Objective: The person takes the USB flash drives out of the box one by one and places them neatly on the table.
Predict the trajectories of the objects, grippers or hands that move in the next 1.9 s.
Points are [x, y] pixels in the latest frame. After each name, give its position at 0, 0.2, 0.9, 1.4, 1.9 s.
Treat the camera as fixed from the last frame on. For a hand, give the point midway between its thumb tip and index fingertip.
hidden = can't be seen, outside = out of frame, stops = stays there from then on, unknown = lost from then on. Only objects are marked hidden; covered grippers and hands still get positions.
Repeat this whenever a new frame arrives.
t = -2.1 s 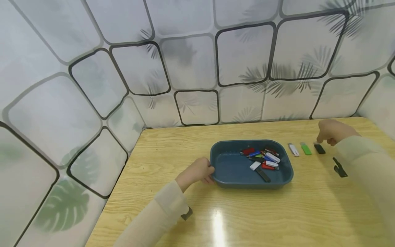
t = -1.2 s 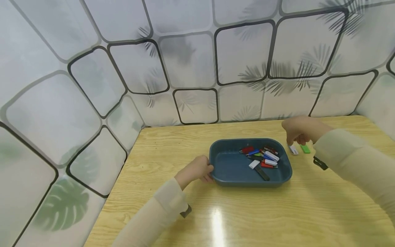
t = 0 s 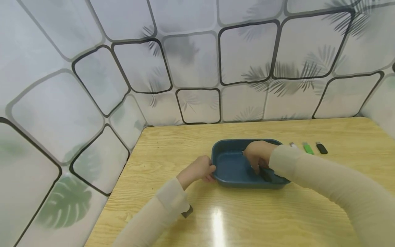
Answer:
long black USB flash drive: [265, 175] [266, 175] [267, 173] [268, 171] [268, 159]
right hand: [253, 165] [261, 171] [258, 168] [258, 165] [259, 158]

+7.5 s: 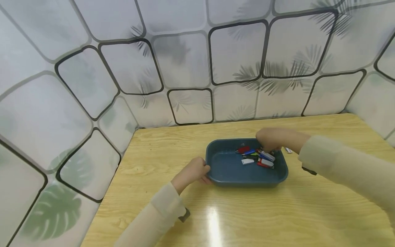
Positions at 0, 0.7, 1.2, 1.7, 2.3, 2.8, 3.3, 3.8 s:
white USB flash drive with red trim: [267, 163] [267, 163] hidden hidden [261, 164] [262, 159] [269, 149] [290, 139]
right hand: [267, 149] [259, 159] [254, 160] unknown

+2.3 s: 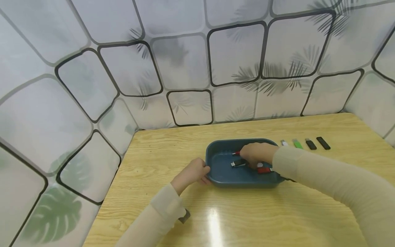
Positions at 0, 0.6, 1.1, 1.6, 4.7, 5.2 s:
white USB flash drive with red trim: [260, 165] [262, 160] [268, 150] [289, 140] [337, 142] [337, 142]
right hand: [253, 164] [256, 159] [263, 148] [282, 139] unknown

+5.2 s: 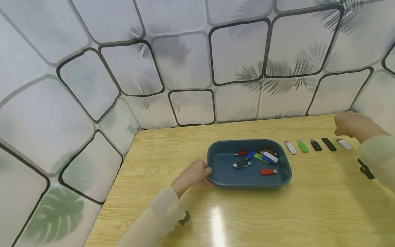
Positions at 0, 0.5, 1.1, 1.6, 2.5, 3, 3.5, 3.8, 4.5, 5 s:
black USB flash drive with silver connector: [241, 163] [241, 163] [241, 163] [241, 163] [238, 164] [238, 164] [240, 156] [240, 152] [266, 145] [300, 152]

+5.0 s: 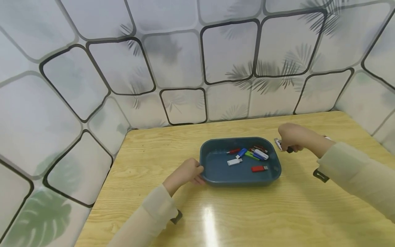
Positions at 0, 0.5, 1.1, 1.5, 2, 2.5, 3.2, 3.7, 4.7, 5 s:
black USB flash drive with silver connector: [288, 148] [294, 163] [292, 165] stops
right hand: [287, 149] [290, 157] [289, 161] [288, 157] [288, 154] [276, 151] [257, 160] [251, 165] [256, 167] [256, 167]

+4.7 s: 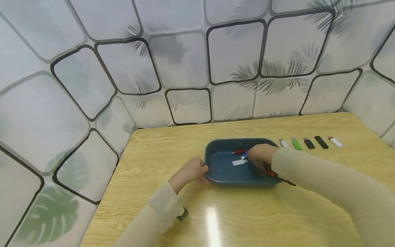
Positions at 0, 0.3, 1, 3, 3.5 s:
red USB flash drive: [271, 174] [270, 171] [262, 166] hidden [316, 161]

